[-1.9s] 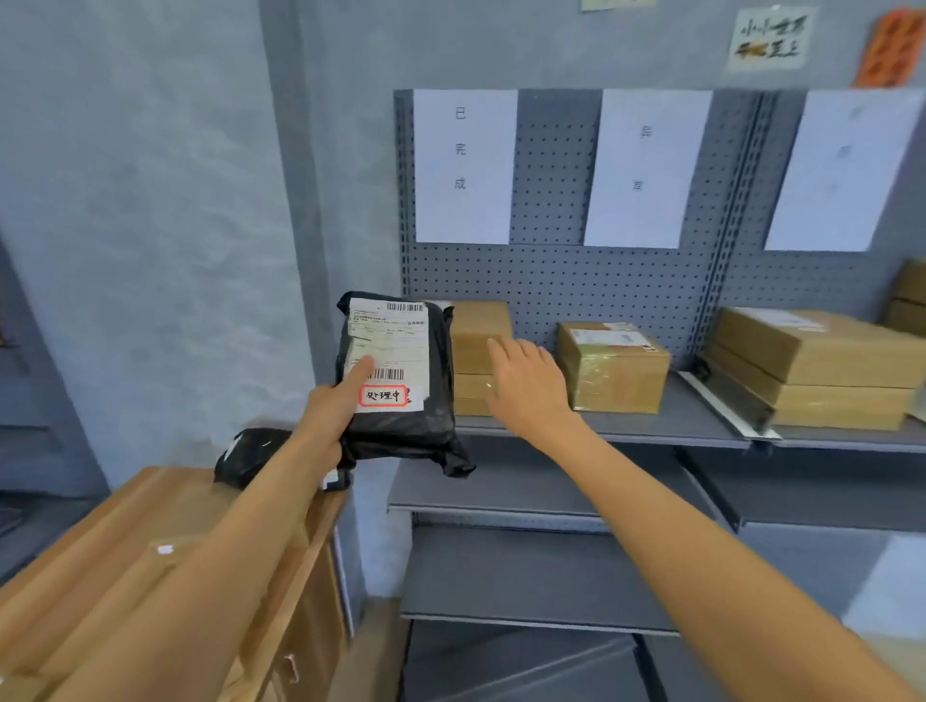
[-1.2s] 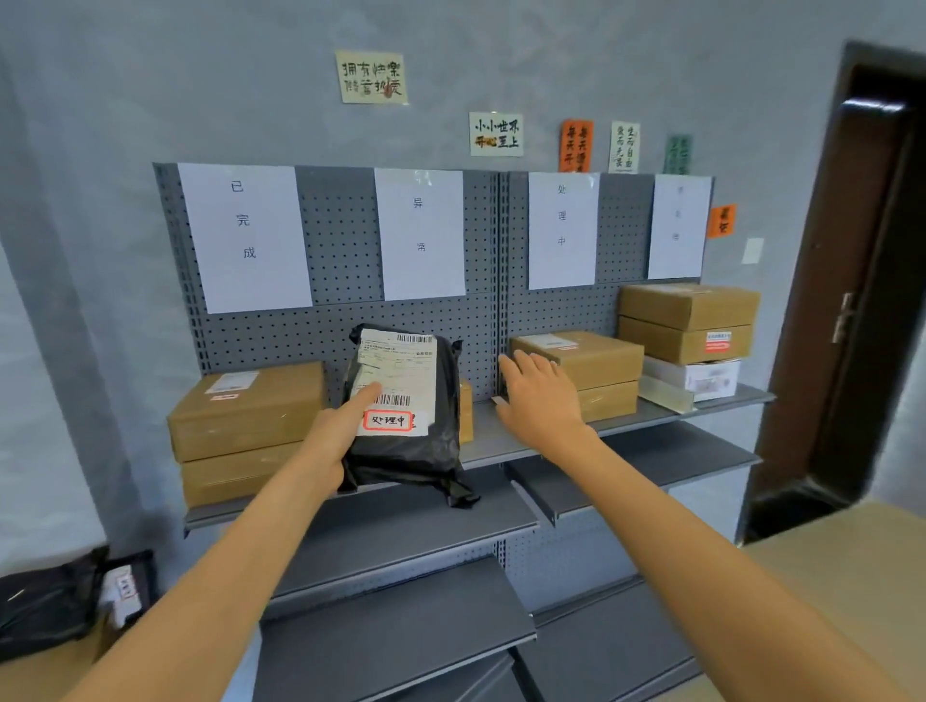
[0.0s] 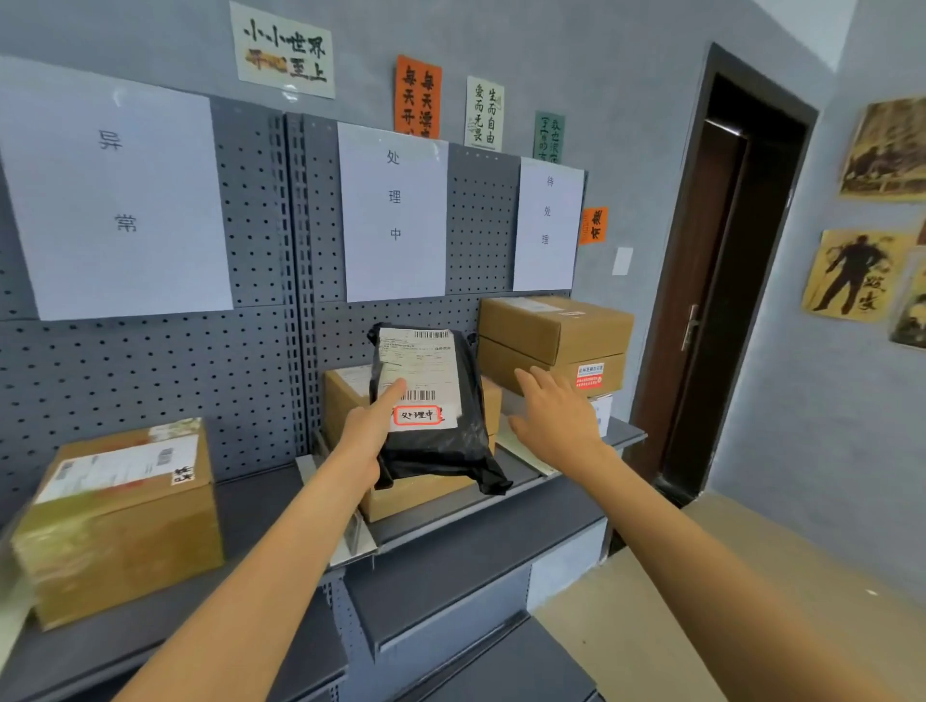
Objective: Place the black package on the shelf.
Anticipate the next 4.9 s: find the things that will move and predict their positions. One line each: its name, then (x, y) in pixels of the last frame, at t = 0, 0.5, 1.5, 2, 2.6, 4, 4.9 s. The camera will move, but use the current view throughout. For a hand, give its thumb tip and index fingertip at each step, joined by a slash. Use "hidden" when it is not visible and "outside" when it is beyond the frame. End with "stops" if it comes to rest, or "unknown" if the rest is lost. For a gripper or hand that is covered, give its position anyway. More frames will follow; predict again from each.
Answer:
black plastic package with white label (处理中): (430, 405) (517, 379) (552, 382) (549, 398) (533, 430) (492, 422) (488, 424)
left hand: (412, 382)/(416, 401) (493, 364)/(492, 380) (503, 398)/(469, 374) (460, 420)/(448, 385) (452, 421)/(441, 386) (444, 426)/(437, 390) (443, 426)/(436, 388)
right hand: (514, 407)/(518, 366) (528, 364)/(520, 382) (550, 376)/(549, 385) (549, 389)/(553, 395) (536, 418)/(542, 426) (503, 415)/(508, 419) (500, 424)/(500, 424)

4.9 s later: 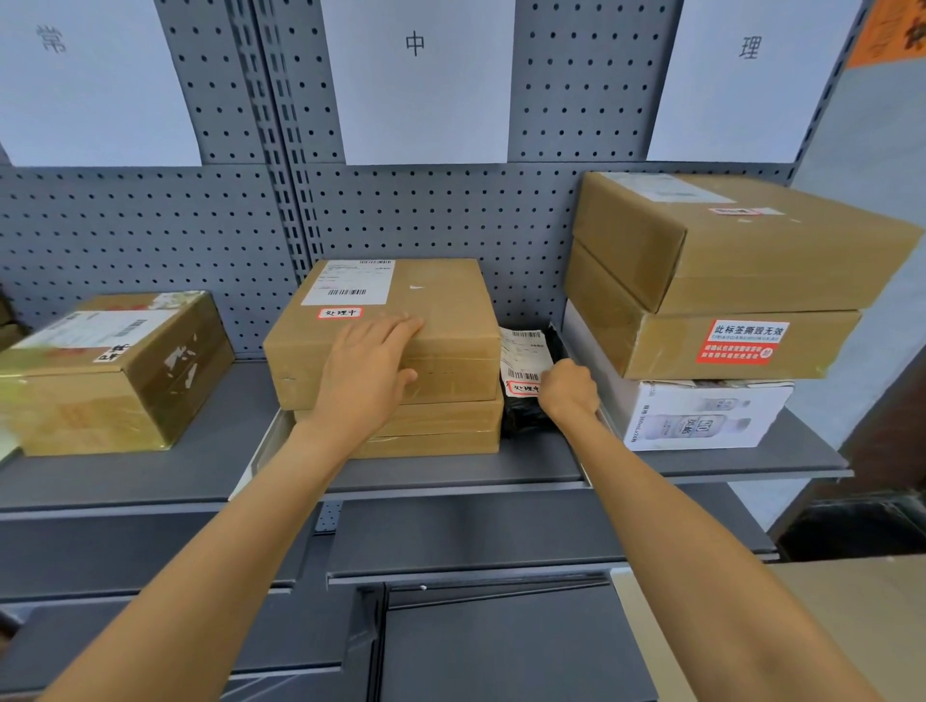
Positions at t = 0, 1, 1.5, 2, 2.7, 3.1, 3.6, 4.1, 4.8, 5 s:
black plastic package with white label (处理中): (530, 376) (532, 380) (535, 406) (535, 406) hidden hidden hidden hidden hidden hidden
left hand: (412, 370)/(415, 312) (412, 368)/(414, 313) (369, 347)/(358, 276) outside unknown
right hand: (554, 379)/(561, 379) (529, 378)/(560, 375) (520, 321)/(538, 283) (187, 349)/(185, 285) outside unknown

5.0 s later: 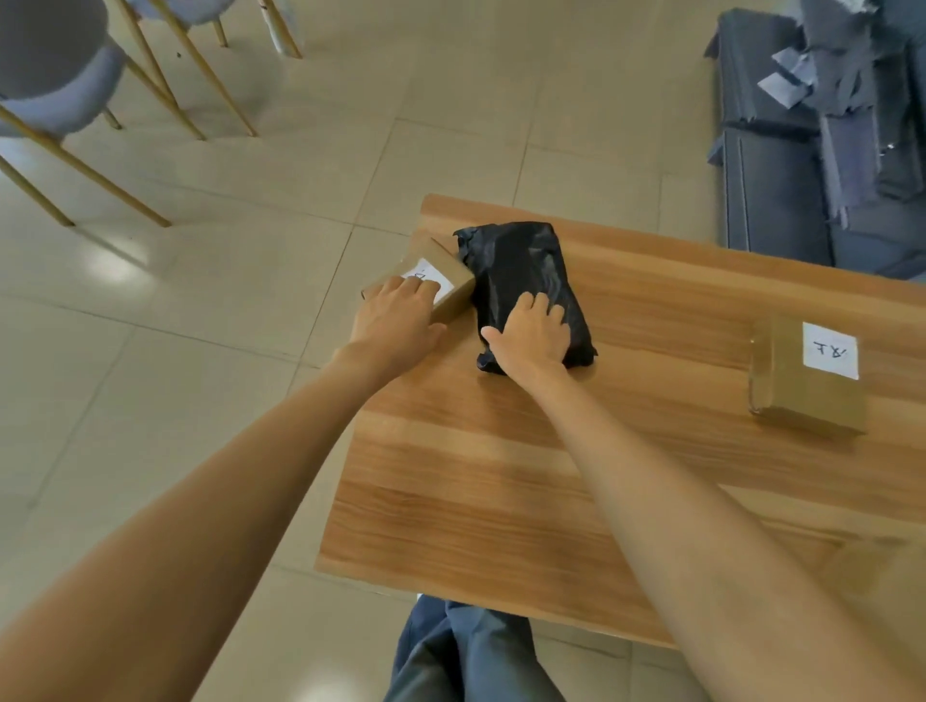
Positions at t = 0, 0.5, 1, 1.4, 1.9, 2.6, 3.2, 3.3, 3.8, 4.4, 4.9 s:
black plastic package with white label (已完成): (524, 290) (525, 289) (552, 283) (552, 304) (541, 326) (606, 222) (718, 147) (750, 160) outside hidden hidden
left hand: (440, 317)/(431, 282) (457, 318)/(450, 287) (486, 279)/(474, 242) (500, 299)/(548, 213) (515, 313)/(522, 284) (581, 128)/(521, 30) (710, 84)/(700, 96) (754, 99)/(748, 109) outside unknown
right hand: (488, 326)/(529, 294) (513, 332)/(532, 297) (609, 287)/(596, 312) (612, 277)/(600, 305) (562, 350)/(572, 246) (652, 208)/(639, 214) (795, 138)/(782, 140) (835, 153)/(817, 156) outside unknown

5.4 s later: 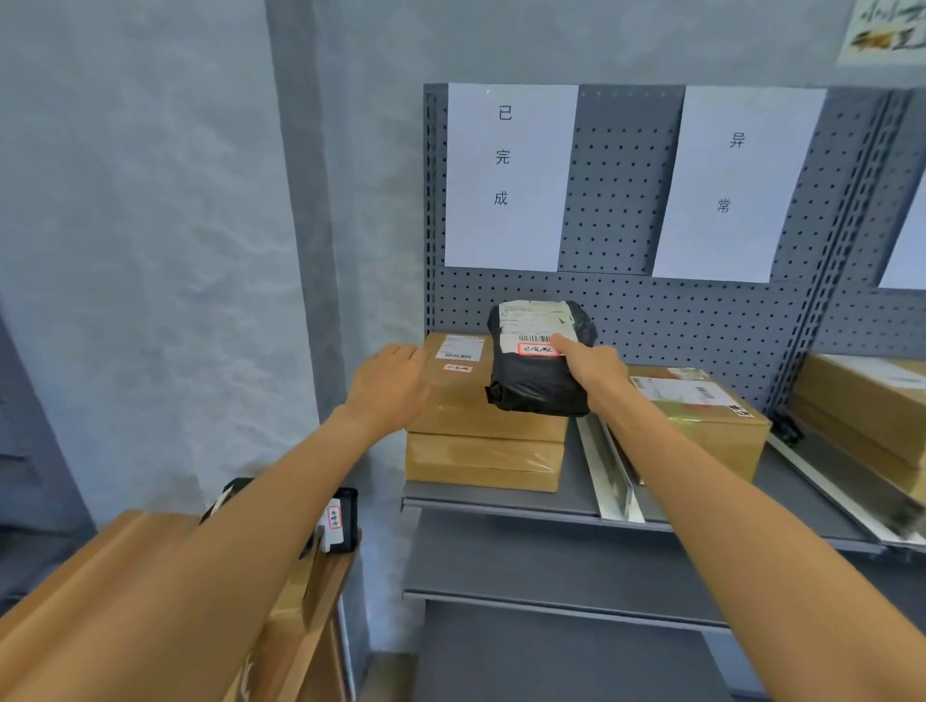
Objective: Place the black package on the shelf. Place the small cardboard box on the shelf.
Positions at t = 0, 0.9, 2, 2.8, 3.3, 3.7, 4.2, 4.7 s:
black plastic package with white label (已完成): (540, 356) (526, 346) (511, 349) stops
left hand: (429, 373)/(424, 350) (469, 362)/(474, 359) (406, 376)/(405, 356) outside outside outside outside outside
right hand: (555, 332)/(574, 354) (536, 330)/(555, 347) (486, 339)/(498, 315) (146, 589)/(147, 545) outside outside outside outside

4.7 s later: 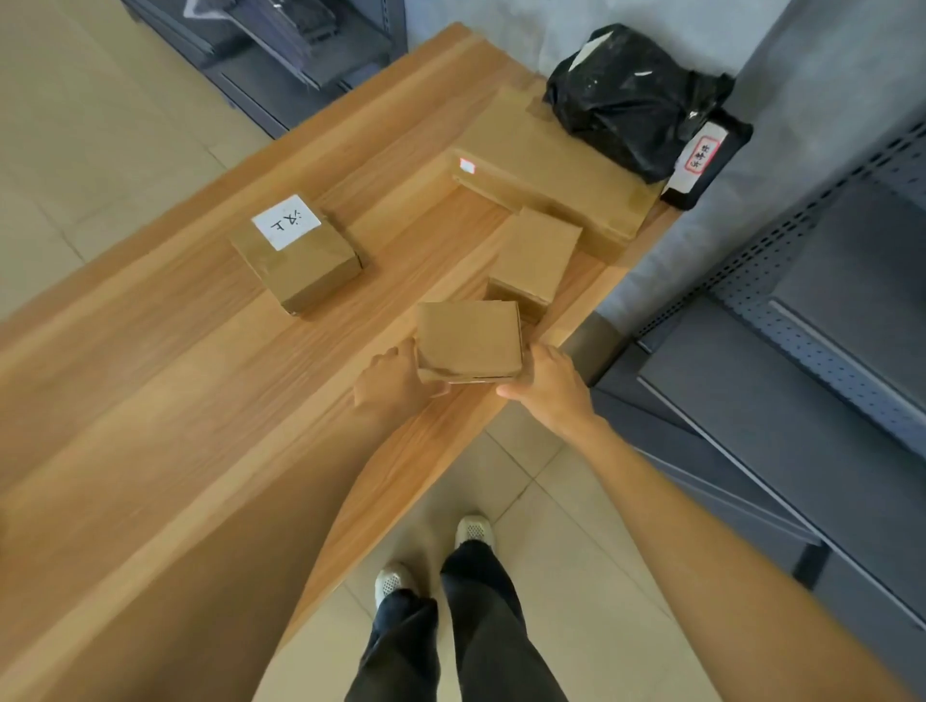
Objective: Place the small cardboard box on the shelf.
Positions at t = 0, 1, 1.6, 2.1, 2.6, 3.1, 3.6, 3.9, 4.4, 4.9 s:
small cardboard box with torn barcode label (异常): (469, 342) (443, 221) (357, 264) (347, 221) (308, 87) (252, 28) outside outside hidden hidden
left hand: (446, 381)/(414, 345) (397, 314)/(343, 162) (369, 232)/(355, 163) (370, 239)/outside (194, 14)/(279, 82) outside/(222, 42) outside/(274, 6) outside unknown
right hand: (497, 385)/(525, 356) (506, 214)/(517, 257) (445, 177)/(496, 144) (376, 257)/(424, 143) (369, 166)/(387, 163) (492, 146)/(515, 34) (561, 85)/(595, 1) (675, 83)/outside unknown

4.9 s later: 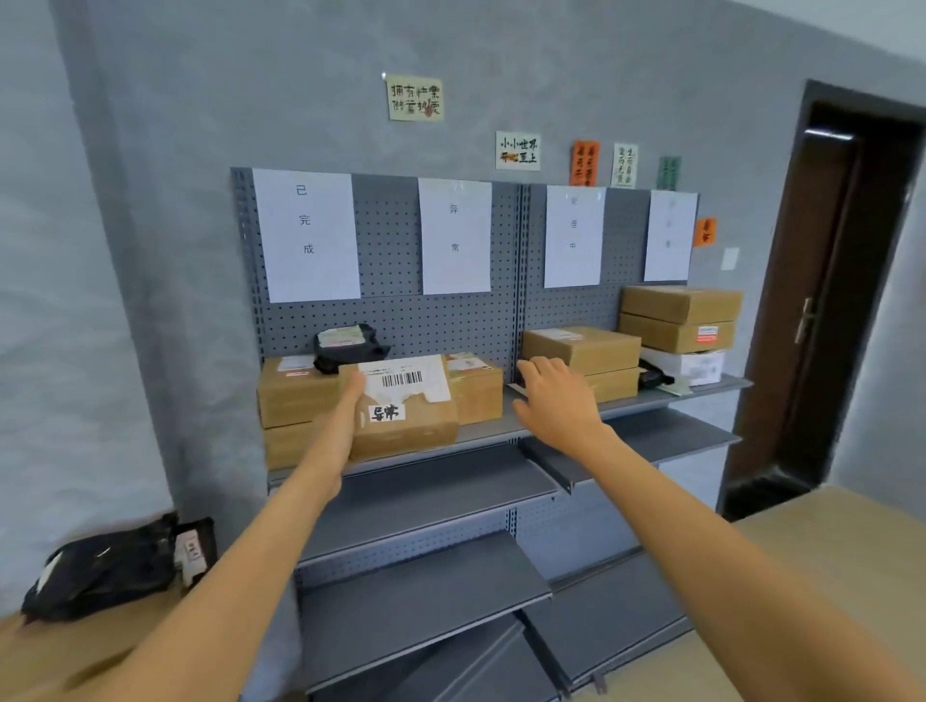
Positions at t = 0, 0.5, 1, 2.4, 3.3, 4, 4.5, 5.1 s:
small cardboard box with torn barcode label (异常): (399, 405) (521, 410) (526, 414) (481, 407) (486, 413) (486, 413) (486, 413) hidden
left hand: (361, 371)/(382, 393) (482, 382)/(474, 410) (496, 397)/(491, 415) (454, 397)/(456, 413) (438, 401)/(424, 393) (344, 554)/(312, 530) outside outside
right hand: (521, 388)/(521, 368) (586, 396)/(583, 369) (573, 403)/(570, 387) (508, 391)/(507, 377) (508, 384)/(500, 364) (439, 482)/(419, 452) (328, 571)/(301, 541) (171, 696)/(154, 671)

